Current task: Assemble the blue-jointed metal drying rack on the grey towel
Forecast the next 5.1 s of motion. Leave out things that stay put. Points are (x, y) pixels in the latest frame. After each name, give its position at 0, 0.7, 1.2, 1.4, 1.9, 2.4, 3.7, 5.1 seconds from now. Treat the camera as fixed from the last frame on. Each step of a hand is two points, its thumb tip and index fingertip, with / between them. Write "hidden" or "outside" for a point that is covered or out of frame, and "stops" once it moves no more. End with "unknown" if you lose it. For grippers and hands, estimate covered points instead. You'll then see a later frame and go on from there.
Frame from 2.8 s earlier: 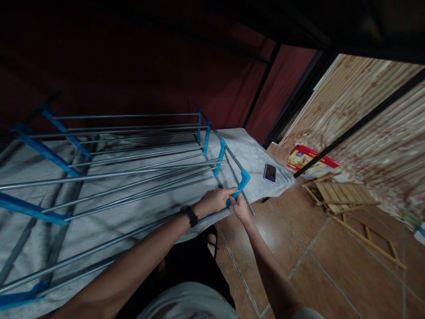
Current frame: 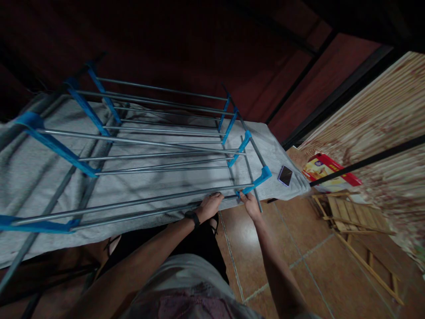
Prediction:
left hand: (220, 203)/(225, 201) (219, 203)/(224, 201) (218, 203)/(224, 201) (216, 203)/(223, 204) (215, 203)/(222, 204) (213, 205)/(221, 202) (210, 204)/(220, 201) (216, 207)/(223, 202)
right hand: (240, 192)/(238, 193) (240, 193)/(238, 195) (240, 194)/(237, 194) (239, 194)/(238, 196) (238, 196)/(237, 195) (237, 197)/(235, 196) (236, 196)/(234, 196) (235, 197)/(234, 202)

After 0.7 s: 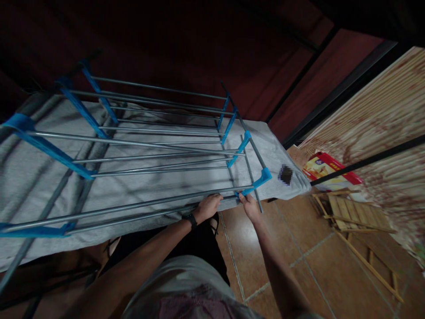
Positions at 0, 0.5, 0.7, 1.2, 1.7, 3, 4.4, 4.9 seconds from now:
metal drying rack with blue joints: (156, 158) (156, 158) (156, 158) (155, 155) (154, 156) (154, 155) (162, 163) (166, 166)
left hand: (219, 204)/(224, 202) (218, 204)/(224, 202) (216, 204)/(223, 205) (215, 205)/(222, 205) (213, 207)/(221, 203) (210, 206)/(220, 202) (216, 209)/(223, 203) (35, 251)/(21, 245)
right hand: (240, 194)/(238, 195) (240, 195)/(237, 195) (239, 195)/(238, 197) (238, 197)/(237, 196) (237, 197)/(235, 197) (236, 197)/(234, 197) (235, 198)/(234, 203) (233, 198)/(238, 209)

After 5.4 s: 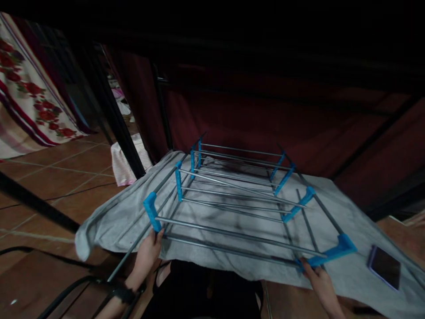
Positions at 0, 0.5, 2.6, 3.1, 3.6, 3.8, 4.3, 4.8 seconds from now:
left hand: (163, 230)/(161, 236) (167, 232)/(166, 238) (169, 236)/(165, 244) (163, 232)/(164, 232) (183, 195)/(183, 189) (186, 195)/(185, 194) stops
right hand: (301, 259)/(306, 274) (303, 260)/(307, 276) (260, 215)/(254, 216) (211, 204)/(207, 203) unknown

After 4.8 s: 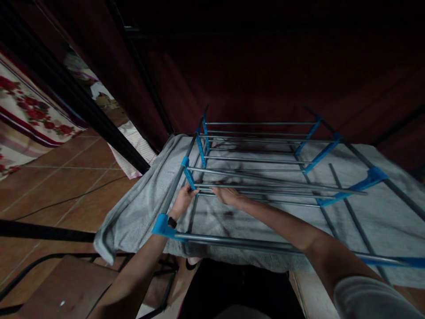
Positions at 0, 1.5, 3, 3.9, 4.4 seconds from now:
left hand: (200, 190)/(197, 187) (194, 188)/(192, 176) (195, 182)/(195, 177) unknown
right hand: (211, 192)/(212, 193) (212, 199)/(203, 196) (204, 182)/(203, 183) stops

